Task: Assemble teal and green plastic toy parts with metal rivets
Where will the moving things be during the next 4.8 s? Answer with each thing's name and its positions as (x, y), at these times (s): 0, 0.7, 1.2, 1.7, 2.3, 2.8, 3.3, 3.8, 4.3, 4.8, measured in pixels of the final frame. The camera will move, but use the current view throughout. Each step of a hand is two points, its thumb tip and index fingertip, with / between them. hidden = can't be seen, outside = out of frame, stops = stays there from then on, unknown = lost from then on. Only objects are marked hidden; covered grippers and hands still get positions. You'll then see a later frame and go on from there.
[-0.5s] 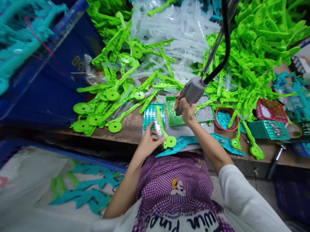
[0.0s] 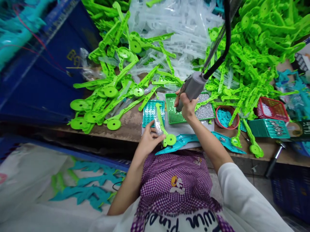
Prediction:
gray electric screwdriver: (192, 89) (192, 125) (177, 132) (166, 138) (175, 125) (169, 123) (188, 113) (181, 22) stops
long teal plastic toy body: (206, 139) (206, 139) (206, 139) (206, 139) (206, 139) (206, 139) (206, 139) (202, 136) (197, 138) (194, 139)
green plastic arm with disc end: (162, 125) (162, 123) (162, 117) (161, 112) (167, 141) (166, 140) (167, 124) (162, 124) (157, 123) (159, 121)
right hand: (178, 92)/(174, 98) (182, 140)/(163, 133) unknown

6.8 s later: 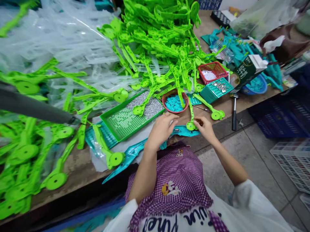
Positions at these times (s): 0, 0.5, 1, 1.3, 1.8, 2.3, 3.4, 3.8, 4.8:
long teal plastic toy body: (149, 142) (157, 139) (157, 136) (159, 134) (160, 133) (162, 138) stops
green plastic arm with disc end: (192, 117) (192, 115) (192, 115) (192, 115) (192, 115) (192, 110) (192, 114) stops
left hand: (177, 124)/(179, 120) (169, 132)/(168, 124) (164, 134)/(168, 131) (163, 134)/(168, 132) (166, 133)/(168, 132) (186, 120)/(186, 123) (200, 108)/(199, 108) (199, 110)/(194, 114) (193, 118)/(190, 111)
right hand: (195, 120)/(194, 119) (176, 143)/(176, 145) (209, 137)/(207, 139) (240, 102)/(236, 104) (214, 101)/(206, 106) (186, 123)/(183, 122) (198, 110)/(196, 114) (197, 114)/(194, 115) (194, 102)/(193, 104)

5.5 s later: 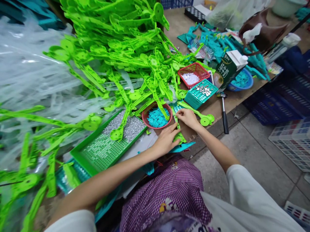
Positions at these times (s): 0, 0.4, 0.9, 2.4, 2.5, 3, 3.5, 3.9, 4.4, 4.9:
left hand: (179, 140)/(181, 130) (180, 140)/(183, 133) (179, 140)/(182, 133) (180, 140)/(182, 133) (179, 140)/(182, 133) (179, 140)/(182, 133) (176, 131)/(176, 125) (178, 123)/(181, 122) (179, 125)/(183, 123) (175, 132)/(179, 129)

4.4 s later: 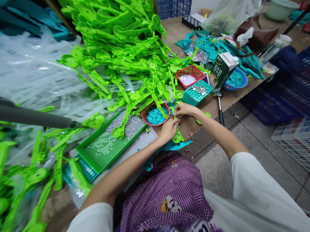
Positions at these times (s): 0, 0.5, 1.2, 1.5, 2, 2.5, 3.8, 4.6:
left hand: (177, 123)/(181, 121) (173, 130)/(177, 127) (176, 127)/(179, 127) (176, 128)/(178, 128) (176, 127)/(177, 128) (174, 128)/(179, 126) (176, 131)/(178, 127) (175, 131)/(177, 126)
right hand: (172, 117)/(176, 115) (173, 116)/(175, 114) (173, 116)/(175, 115) (173, 116)/(175, 115) (179, 119)/(179, 119) (178, 127)/(178, 127) (176, 129)/(179, 127) (178, 122)/(175, 120)

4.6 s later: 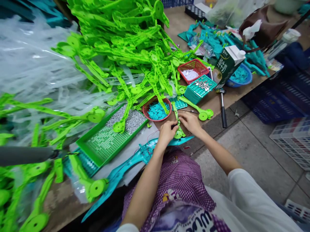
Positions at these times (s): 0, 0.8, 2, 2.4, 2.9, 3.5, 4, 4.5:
left hand: (176, 127)/(178, 122) (177, 126)/(178, 123) (177, 127)/(178, 127) stops
right hand: (179, 118)/(176, 116) (178, 114)/(176, 114) (179, 122)/(179, 123) (176, 123)/(179, 122) (176, 125)/(179, 122) (177, 125)/(180, 122) (177, 122)/(174, 115) (177, 121)/(174, 115)

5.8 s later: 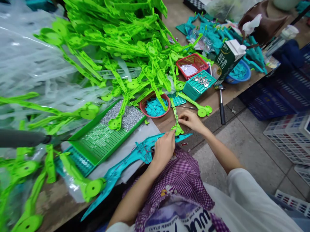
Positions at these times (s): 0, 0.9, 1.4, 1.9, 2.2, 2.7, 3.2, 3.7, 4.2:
left hand: (173, 136)/(175, 131) (177, 125)/(177, 118) (176, 124)/(177, 118) (177, 124)/(175, 119) (177, 124)/(176, 121) (176, 124)/(177, 124) (172, 127)/(177, 121) (172, 127)/(173, 126) (172, 130)/(178, 127)
right hand: (178, 120)/(178, 119) (175, 121)/(178, 119) (173, 122)/(178, 119) (173, 119)/(178, 117) (172, 120)/(178, 117) (174, 119)/(178, 116) stops

